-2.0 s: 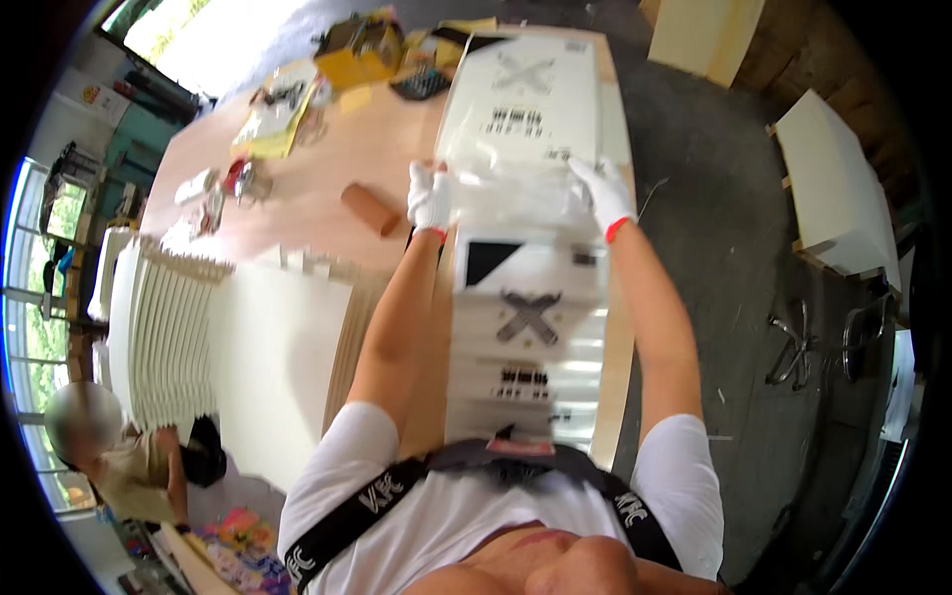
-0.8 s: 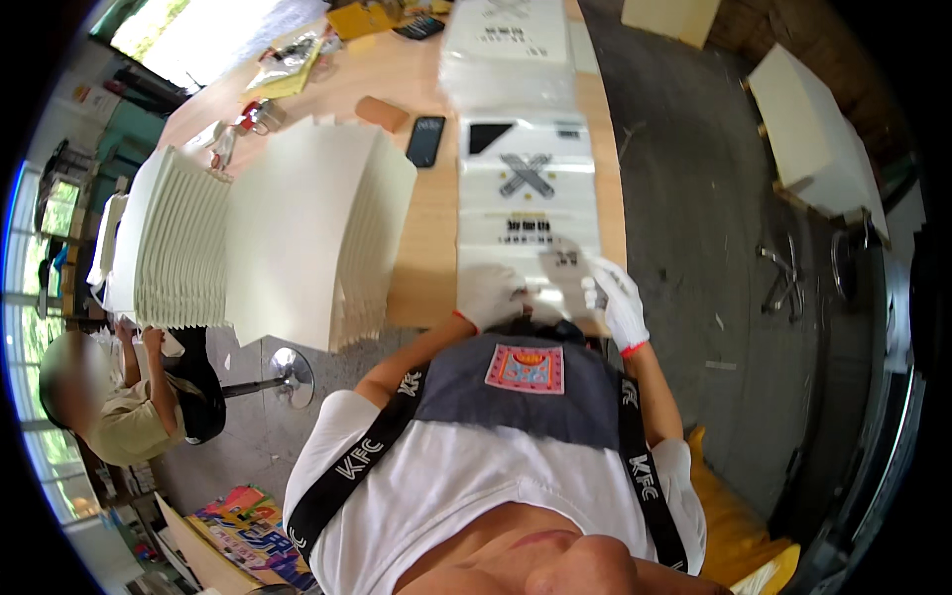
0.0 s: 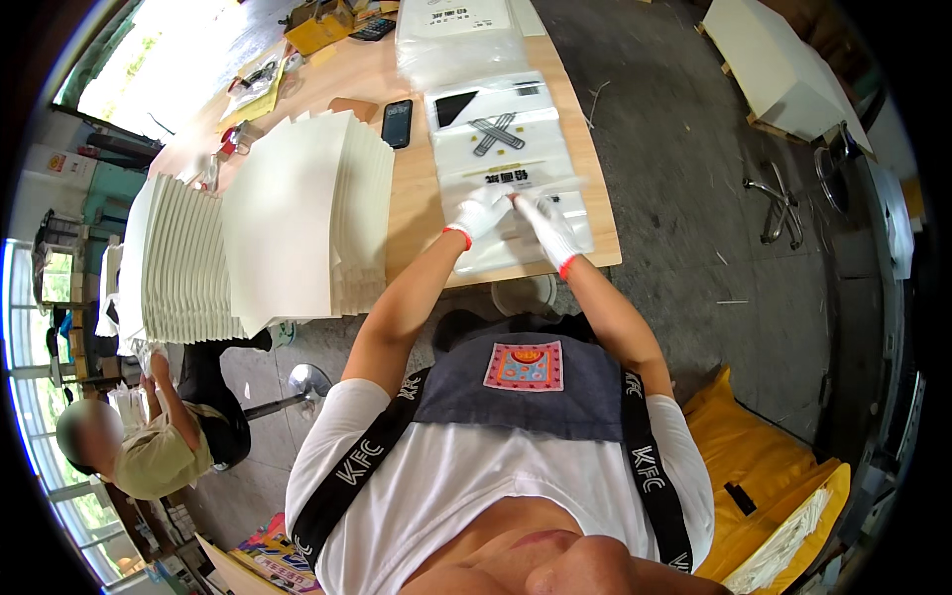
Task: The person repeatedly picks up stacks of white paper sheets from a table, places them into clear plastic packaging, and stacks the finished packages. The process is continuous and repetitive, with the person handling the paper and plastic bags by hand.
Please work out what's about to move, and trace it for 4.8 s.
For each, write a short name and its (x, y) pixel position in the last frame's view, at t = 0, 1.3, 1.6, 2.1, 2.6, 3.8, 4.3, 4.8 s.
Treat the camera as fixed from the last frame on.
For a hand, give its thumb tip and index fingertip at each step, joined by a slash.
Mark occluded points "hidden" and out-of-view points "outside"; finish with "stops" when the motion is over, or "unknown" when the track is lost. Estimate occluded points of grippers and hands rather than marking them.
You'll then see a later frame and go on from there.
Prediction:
clear printed plastic bag: (504, 167) (476, 142) (419, 193) (419, 193) (419, 193) (507, 152) (488, 161) (469, 190)
bundle of white paper sheets: (283, 216) (283, 216) (283, 216) (277, 226) (395, 255) (562, 209) (524, 184) (494, 227)
left hand: (511, 196)/(510, 201) (495, 210)/(487, 171) (348, 326)/(325, 303) (300, 296)/(293, 296) (379, 358)/(396, 348) (506, 130)/(521, 112) (535, 257)/(543, 254) (510, 263)/(517, 256)
right hand: (523, 202)/(523, 206) (513, 199)/(507, 188) (466, 247)/(477, 256) (348, 244)/(350, 248) (419, 227)/(413, 214) (603, 284)/(612, 279) (546, 223)/(549, 208) (546, 227)/(560, 209)

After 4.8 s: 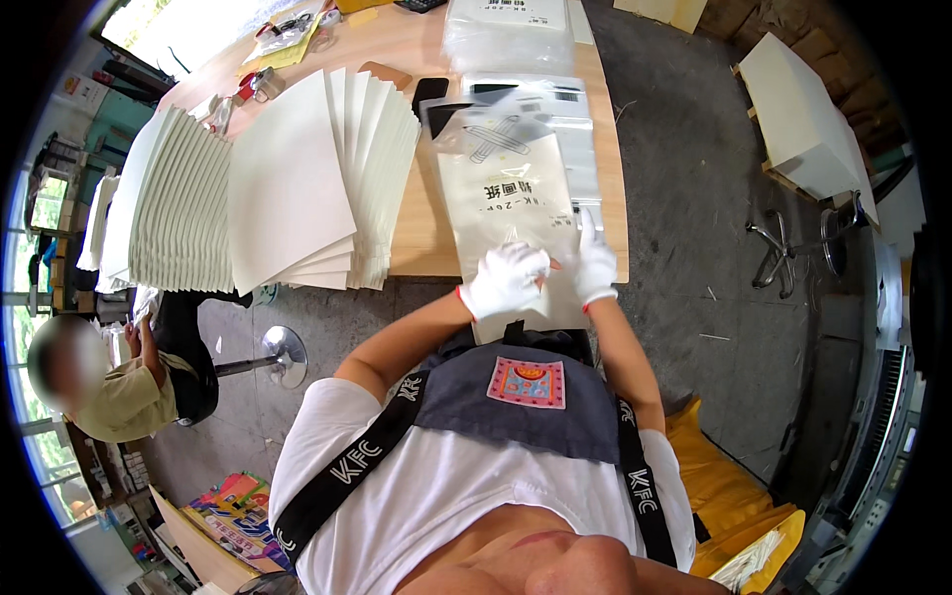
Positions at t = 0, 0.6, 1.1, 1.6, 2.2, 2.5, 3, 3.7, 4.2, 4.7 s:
clear printed plastic bag: (503, 181) (513, 251) (511, 230) (488, 212) (516, 227) (524, 218) outside outside (507, 7) (507, 7)
bundle of white paper sheets: (513, 223) (513, 246) (511, 224) (490, 205) (517, 216) (525, 208) outside outside (508, 1) (508, 1)
clear printed plastic bag: (577, 156) (577, 156) (577, 156) (577, 156) (577, 156) (577, 156) (577, 156) (577, 156) (533, 153) (533, 163)
left hand: (527, 263)/(536, 258) (448, 342)/(441, 339) (431, 307)/(423, 304) (472, 309)/(482, 307) (433, 307)/(439, 311) (494, 265)/(483, 266) (485, 32)/(478, 43) (445, 38)/(439, 36) (526, 237)/(522, 227) (536, 216)/(530, 225)
right hand: (567, 236)/(584, 220) (578, 353)/(587, 357) (581, 321)/(584, 329) (532, 268)/(524, 275) (582, 352)/(581, 355) (583, 288)/(572, 296) (600, 61)/(587, 65) (556, 37)/(573, 32) (617, 238)/(613, 228) (567, 257)/(558, 255)

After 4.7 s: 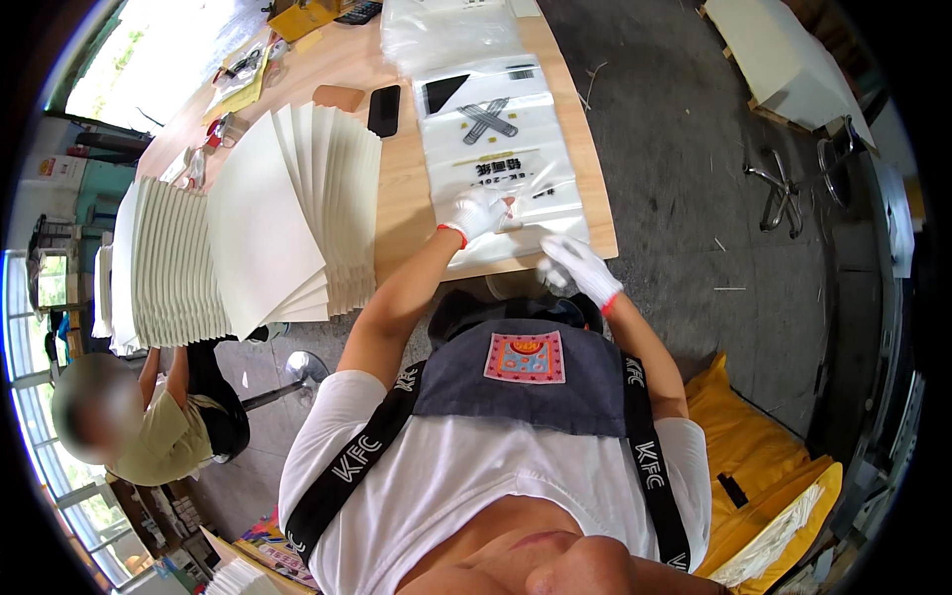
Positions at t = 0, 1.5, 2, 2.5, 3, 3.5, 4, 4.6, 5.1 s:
clear printed plastic bag: (497, 152) (470, 160) (470, 160) (470, 160) (489, 147) (503, 156) (519, 135) (479, 184) (490, 249)
bundle of white paper sheets: (263, 226) (265, 226) (345, 264) (361, 205) (625, 211) (544, 234) (543, 178) (496, 220) (490, 245)
left hand: (512, 204)/(508, 214) (362, 302)/(348, 290) (298, 354)/(312, 333) (421, 356)/(383, 298) (515, 182)/(521, 140) (518, 271)/(529, 270) (532, 240)/(551, 240) (509, 275)/(511, 265) (443, 351)/(434, 353)
right hand: (547, 243)/(541, 241) (311, 241)/(339, 252) (409, 269)/(400, 246) (375, 283)/(370, 249) (615, 285)/(626, 264) (567, 227)/(555, 235) (550, 206)/(552, 200) (558, 222)/(568, 207) (565, 345)/(580, 346)

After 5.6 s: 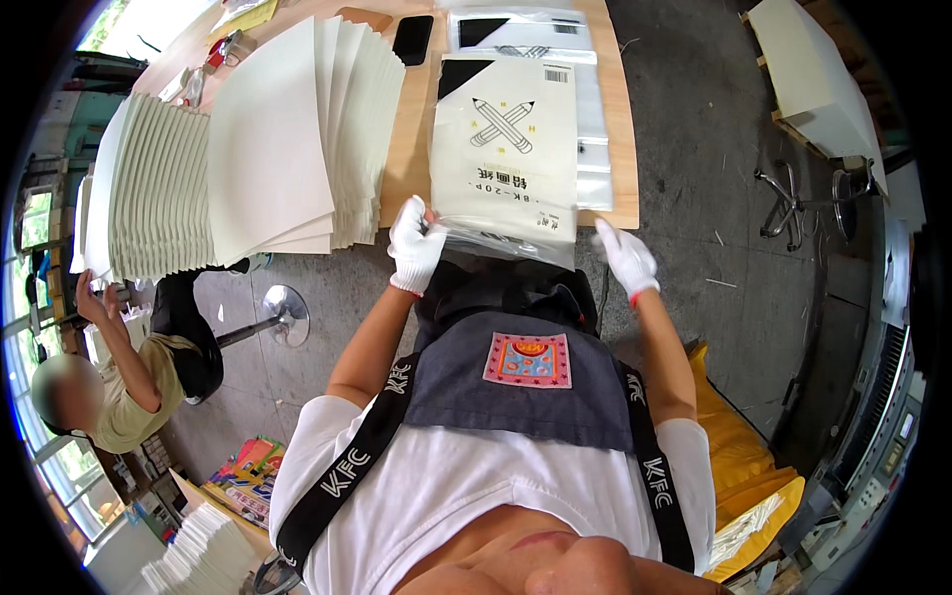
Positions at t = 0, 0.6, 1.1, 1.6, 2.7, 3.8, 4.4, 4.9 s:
clear printed plastic bag: (506, 156) (472, 149) (506, 170) (533, 37) outside stops
bundle of white paper sheets: (506, 149) (473, 139) (506, 159) (530, 23) outside stops
clear printed plastic bag: (592, 116) (592, 116) (592, 116) (592, 116) (592, 116) (532, 99) (535, 81) (520, 98)
left hand: (435, 223)/(426, 222) (515, 255)/(511, 258) (443, 253)/(446, 251) (584, 208)/(557, 193) (455, 18)/(443, 13) (536, 141)/(535, 140) (583, 78)/(588, 67) (379, 244)/(365, 232)
right hand: (602, 223)/(596, 244) (520, 214)/(520, 219) (600, 267)/(600, 276) (578, 164)/(564, 160) (576, 19)/(580, 11) (548, 154)/(543, 164) (503, 112)/(507, 81) (440, 161)/(443, 181)

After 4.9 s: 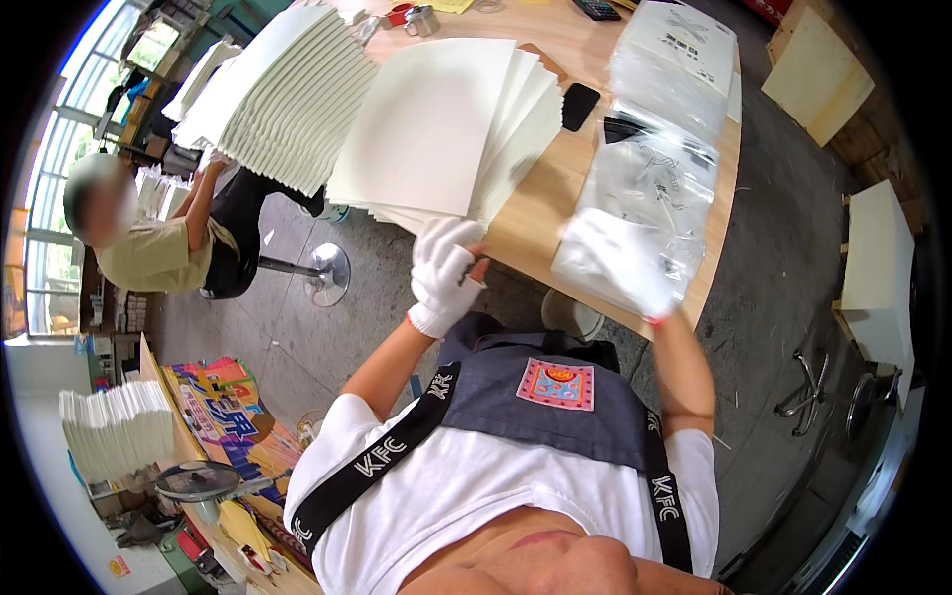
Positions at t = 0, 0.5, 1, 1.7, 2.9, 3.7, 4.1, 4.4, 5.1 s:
clear printed plastic bag: (647, 193) (647, 193) (647, 193) (647, 209) (664, 220) (599, 279) (607, 256) (601, 259) (651, 199)
bundle of white paper sheets: (421, 131) (427, 128) (465, 212) (729, 314) (660, 243) (601, 276) (612, 249) (606, 250) (655, 189)
left hand: (485, 263)/(483, 247) (452, 264)/(446, 253) (376, 275)/(395, 246) (657, 258)/(672, 223) (674, 325)/(684, 331) (506, 327)/(499, 325) (507, 296)/(503, 291) (487, 312)/(483, 305) (650, 296)/(636, 287)
right hand: (577, 226)/(567, 242) (463, 187)/(468, 215) (535, 220)/(531, 191) (676, 369)/(696, 355) (644, 275)/(653, 253) (605, 390)/(615, 396) (610, 378)/(613, 386) (624, 335)/(616, 341) (632, 318)/(622, 306)

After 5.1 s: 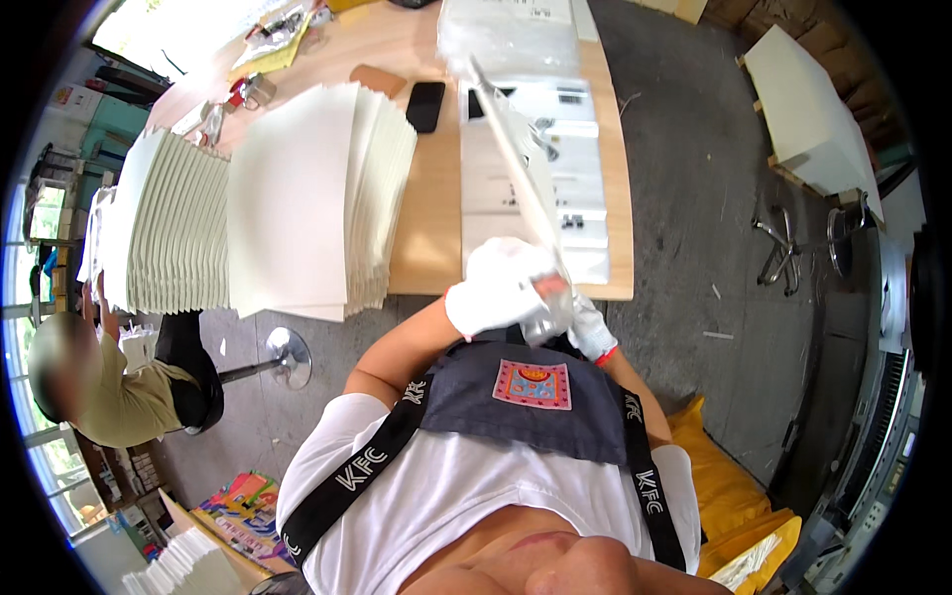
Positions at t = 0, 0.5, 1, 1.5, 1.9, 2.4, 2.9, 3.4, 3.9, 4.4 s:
clear printed plastic bag: (524, 171) outside outside outside stops
bundle of white paper sheets: (521, 161) outside outside outside stops
clear printed plastic bag: (568, 178) (568, 178) (568, 178) (544, 139) (545, 175) (545, 180) (535, 167) (523, 177) stops
bundle of white paper sheets: (287, 205) (287, 205) (287, 205) (287, 205) (287, 205) (287, 205) (287, 205) (287, 205) (295, 197) (363, 262)
left hand: (553, 279)/(536, 276) outside (446, 26)/(434, 33) (527, 235)/(527, 232) (532, 242)/(527, 246) (516, 146)/(518, 126) (572, 190)/(582, 175) (380, 317)/(374, 319) (362, 320)/(355, 317) (305, 352)/(318, 331)
right hand: (564, 286)/(551, 278) outside (555, 21)/(580, 16) (604, 240)/(602, 224) (594, 286)/(590, 274) (560, 229)/(558, 237) (523, 202)/(521, 180) (448, 258)/(449, 264) (325, 258)/(345, 283) (425, 271)/(417, 247)

